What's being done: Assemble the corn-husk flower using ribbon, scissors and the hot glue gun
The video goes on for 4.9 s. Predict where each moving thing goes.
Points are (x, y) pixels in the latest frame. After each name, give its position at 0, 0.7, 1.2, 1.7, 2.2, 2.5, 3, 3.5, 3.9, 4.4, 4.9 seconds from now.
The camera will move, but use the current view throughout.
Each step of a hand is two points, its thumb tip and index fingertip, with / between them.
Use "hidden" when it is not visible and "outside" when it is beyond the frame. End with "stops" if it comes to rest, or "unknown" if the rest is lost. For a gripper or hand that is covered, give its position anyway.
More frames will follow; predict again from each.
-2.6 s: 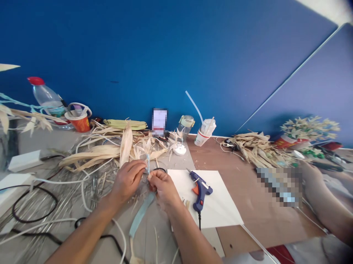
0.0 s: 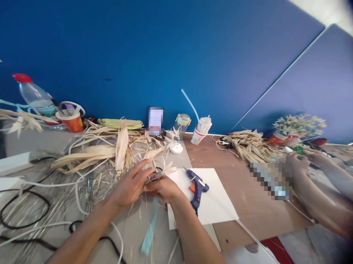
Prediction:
corn-husk flower sprig on a thin stem: (154, 175) (151, 171) (144, 174) (146, 169) (145, 168) (143, 166) (142, 166) (142, 166) (140, 165) (141, 166) (140, 162)
light blue ribbon: (151, 224) (152, 218) (151, 219) (147, 219) (148, 221) (143, 219) (145, 209) (148, 204) (148, 190) (148, 183) (164, 193)
left hand: (144, 178)/(154, 170) (148, 178)/(153, 183) (146, 176)/(148, 175) (148, 174)/(146, 178) (147, 176)/(148, 175) (147, 173)/(148, 174) (146, 172)/(147, 173) (145, 173)/(145, 177) (144, 171)/(144, 175) (146, 172)/(143, 178) (142, 168)/(141, 171)
right hand: (145, 187)/(149, 184) (144, 188)/(150, 186) (146, 187)/(151, 182) (143, 184)/(149, 182) (145, 184)/(152, 181) (143, 180)/(150, 181) (145, 177)/(148, 182) (146, 182)/(147, 176) (144, 185)/(144, 172) (148, 185)/(147, 175) (176, 212)/(170, 190)

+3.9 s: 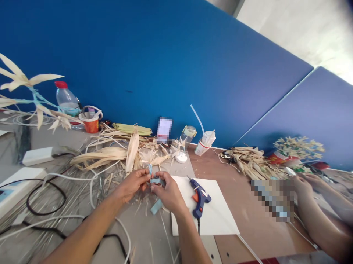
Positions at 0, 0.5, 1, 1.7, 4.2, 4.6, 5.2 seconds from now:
light blue ribbon: (157, 192) (156, 185) (170, 197) (164, 187) (161, 193) stops
blue hot glue gun: (201, 197) (201, 197) (201, 197) (201, 194) (169, 182) (168, 183) (167, 184)
right hand: (154, 187)/(153, 175) (157, 187)/(156, 178) (183, 215)/(177, 194) (200, 195)/(201, 210) (166, 190)/(168, 174) (165, 191)/(168, 173) (163, 192)/(166, 174)

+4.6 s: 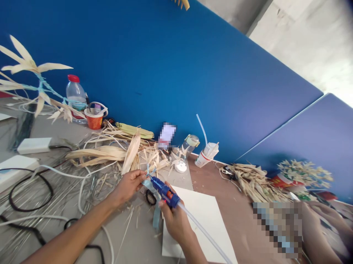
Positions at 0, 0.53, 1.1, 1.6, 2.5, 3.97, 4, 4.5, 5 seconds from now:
corn-husk flower sprig on a thin stem: (148, 168) (148, 168) (148, 168) (147, 168) (145, 170) (146, 170) (146, 170) (148, 171) (152, 176)
light blue ribbon: (156, 204) (156, 206) (157, 206) (156, 199) (155, 198) (156, 196) (156, 196) (156, 197) (155, 200)
blue hot glue gun: (165, 193) (163, 194) (164, 194) (172, 192) (194, 185) (197, 213) (197, 213) (192, 214) (199, 210)
left hand: (150, 175)/(149, 179) (150, 174)/(149, 178) (150, 175)/(149, 178) (149, 174)/(147, 177) (148, 176)/(143, 175) (148, 177)/(143, 176) (148, 177)/(143, 176) (149, 178)/(145, 177) (151, 186)/(149, 186)
right hand: (161, 201)/(165, 182) (158, 202)/(164, 183) (159, 201)/(165, 183) (167, 199)/(164, 190) (193, 186)/(185, 187) (197, 204)/(195, 231) (197, 204)/(195, 231) (197, 205)/(196, 217) (155, 186)/(152, 183)

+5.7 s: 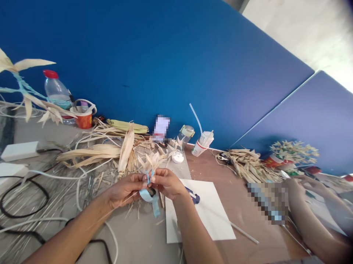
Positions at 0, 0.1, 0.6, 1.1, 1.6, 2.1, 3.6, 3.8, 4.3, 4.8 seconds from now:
left hand: (149, 185)/(152, 184) (150, 185)/(152, 183) (150, 184)/(151, 184) (150, 185)/(151, 184) (150, 185)/(151, 185) (148, 178)/(146, 179) (147, 175)/(144, 174) (147, 177)/(146, 176) (149, 179)/(149, 179) (149, 180)/(148, 179)
right hand: (150, 180)/(149, 179) (150, 179)/(149, 179) (150, 179)/(149, 179) (149, 179)/(150, 180) (149, 180)/(150, 180) (148, 174)/(153, 175) (152, 173)/(150, 171) (150, 175)/(146, 172) (150, 179)/(147, 174) (150, 178)/(148, 175)

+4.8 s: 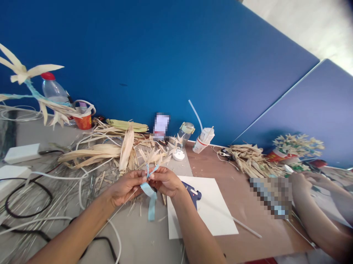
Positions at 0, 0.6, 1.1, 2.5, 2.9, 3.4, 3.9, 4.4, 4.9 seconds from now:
corn-husk flower sprig on a thin stem: (149, 171) (142, 162) (146, 160) (144, 161) (145, 162) (137, 162) (139, 163) (145, 162) (148, 162)
light blue ribbon: (152, 195) (145, 188) (148, 178) (147, 177) (149, 177) (148, 178) (145, 182) (152, 175) (154, 183)
left hand: (149, 178)/(149, 177) (144, 167)/(142, 164) (145, 168)/(145, 163) (142, 169)/(144, 162) (141, 166)/(146, 166) (141, 168)/(142, 166) (143, 166)/(141, 169) (139, 173)/(149, 165) (142, 166)/(140, 168)
right hand: (150, 176)/(148, 173) (153, 168)/(149, 164) (145, 174)/(147, 178) (145, 177)/(140, 177) (147, 180)/(141, 181) (145, 181)/(142, 183) (141, 183)/(138, 187) (147, 180)/(145, 180) (148, 178)/(154, 177)

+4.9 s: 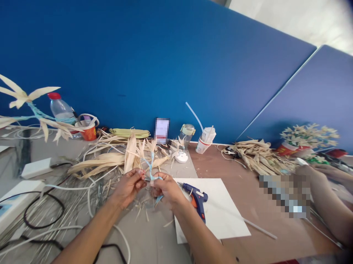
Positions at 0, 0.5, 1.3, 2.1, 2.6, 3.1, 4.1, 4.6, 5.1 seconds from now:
corn-husk flower sprig on a thin stem: (151, 168) (147, 169) (146, 169) (143, 169) (147, 171) (147, 170) (146, 172) (148, 173) (151, 169)
light blue ribbon: (158, 188) (152, 183) (149, 194) (148, 188) (152, 187) (153, 189) (159, 203) (152, 190) (160, 201)
left hand: (145, 171)/(143, 174) (148, 175)/(150, 175) (148, 176)/(147, 180) (147, 175)/(146, 179) (148, 178)/(149, 182) (149, 176)/(144, 184) (151, 179)/(146, 186) (151, 180)/(149, 188) (149, 177)/(152, 179)
right hand: (151, 184)/(157, 182) (148, 186)/(152, 183) (148, 183)/(152, 188) (146, 190)/(146, 196) (151, 189)/(150, 187) (149, 181)/(151, 187) (150, 192)/(153, 194) (152, 193)/(154, 195) (150, 185)/(154, 190)

